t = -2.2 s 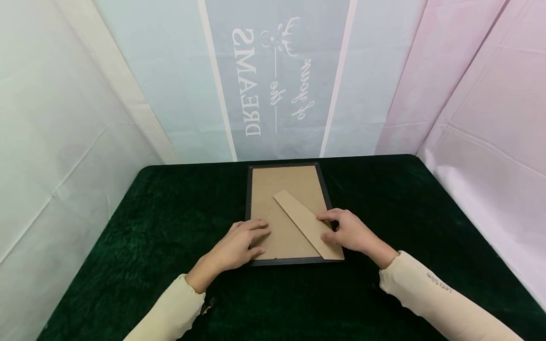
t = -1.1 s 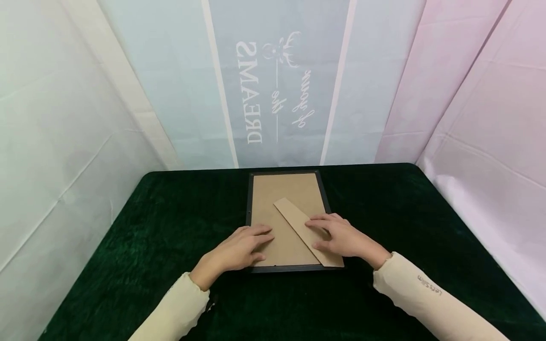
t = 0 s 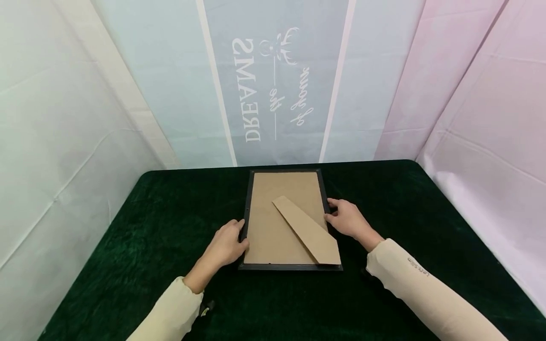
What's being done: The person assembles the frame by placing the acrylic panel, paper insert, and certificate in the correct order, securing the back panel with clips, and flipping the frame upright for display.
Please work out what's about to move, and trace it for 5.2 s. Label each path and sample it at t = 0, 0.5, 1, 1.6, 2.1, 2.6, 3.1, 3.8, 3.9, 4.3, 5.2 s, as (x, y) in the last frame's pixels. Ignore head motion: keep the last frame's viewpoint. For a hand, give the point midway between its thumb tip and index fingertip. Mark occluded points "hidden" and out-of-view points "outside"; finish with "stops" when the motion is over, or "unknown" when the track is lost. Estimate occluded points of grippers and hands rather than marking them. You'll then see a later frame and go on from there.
left hand: (248, 231) (242, 226) (289, 248) (313, 264) (311, 240) (302, 209) (299, 205) (298, 204) (298, 204) (297, 202) (295, 199)
right hand: (331, 208) (329, 216) (329, 216) (329, 216) (329, 217) (329, 216) (325, 240) (322, 245) stops

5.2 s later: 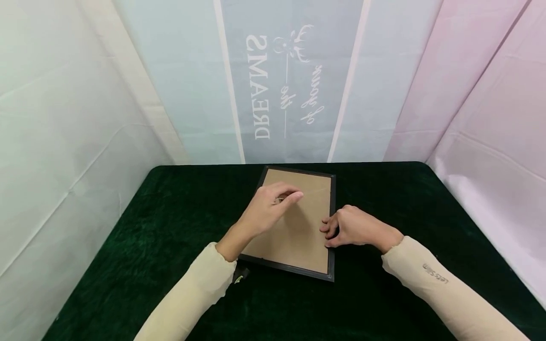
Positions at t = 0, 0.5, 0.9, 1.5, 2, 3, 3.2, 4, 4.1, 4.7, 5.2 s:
left hand: (306, 195) (305, 195) (306, 198) (319, 244) (320, 267) (256, 215) (254, 219) (255, 221) stops
right hand: (330, 244) (330, 245) (331, 246) (339, 227) (342, 218) (337, 218) (337, 219) (338, 209) (337, 206) (281, 252) (280, 258)

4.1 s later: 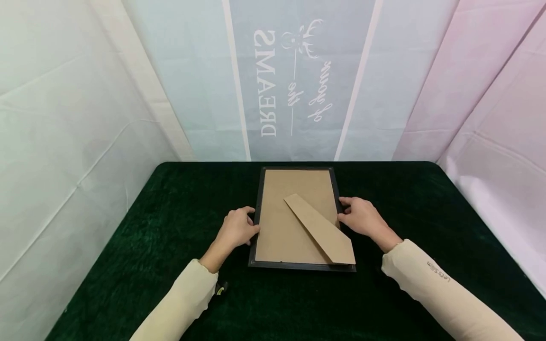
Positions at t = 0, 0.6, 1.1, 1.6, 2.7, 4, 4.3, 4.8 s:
right hand: (344, 206) (286, 252) (286, 258) (287, 259) (287, 258) (270, 248) stops

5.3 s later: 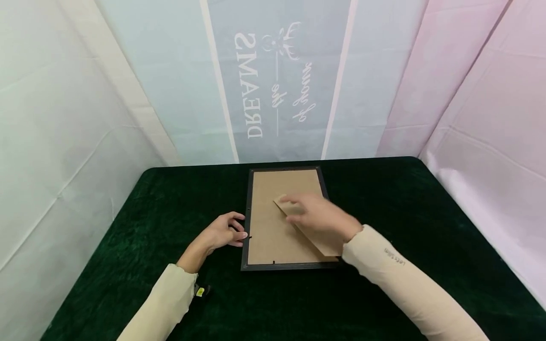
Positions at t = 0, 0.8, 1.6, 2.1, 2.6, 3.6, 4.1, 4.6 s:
right hand: (287, 211) (324, 190) (322, 189) (303, 179) (301, 177) (293, 180) (263, 190) (262, 191)

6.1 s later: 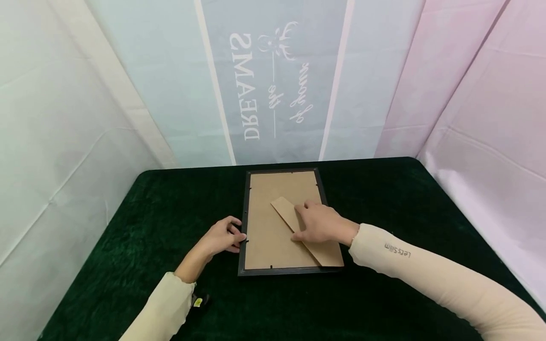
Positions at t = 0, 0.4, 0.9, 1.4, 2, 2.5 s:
black picture frame with cardboard stand: (287, 218) (286, 217) (287, 216) (286, 201) (288, 195) hidden
left hand: (246, 232) (248, 231) (249, 227) (250, 203) (252, 207) unknown
right hand: (298, 223) (298, 223) (298, 225) (302, 209) (305, 204) unknown

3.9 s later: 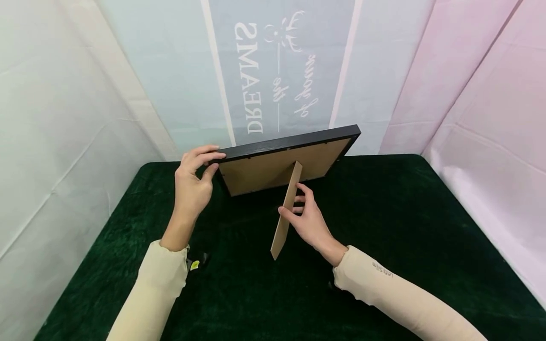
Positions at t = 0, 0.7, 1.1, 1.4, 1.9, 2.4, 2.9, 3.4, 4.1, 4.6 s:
black picture frame with cardboard stand: (283, 164) (282, 164) (282, 165) (283, 164) (287, 160) (288, 161) (288, 162) (288, 162) (295, 165) (293, 166)
left hand: (223, 159) (273, 221) (283, 232) (278, 230) (257, 214) (247, 205) (246, 204) (245, 202) (240, 193) (234, 195)
right hand: (293, 194) (329, 150) (343, 136) (345, 138) (347, 147) (344, 161) (357, 169) (356, 172) (341, 192) (340, 196)

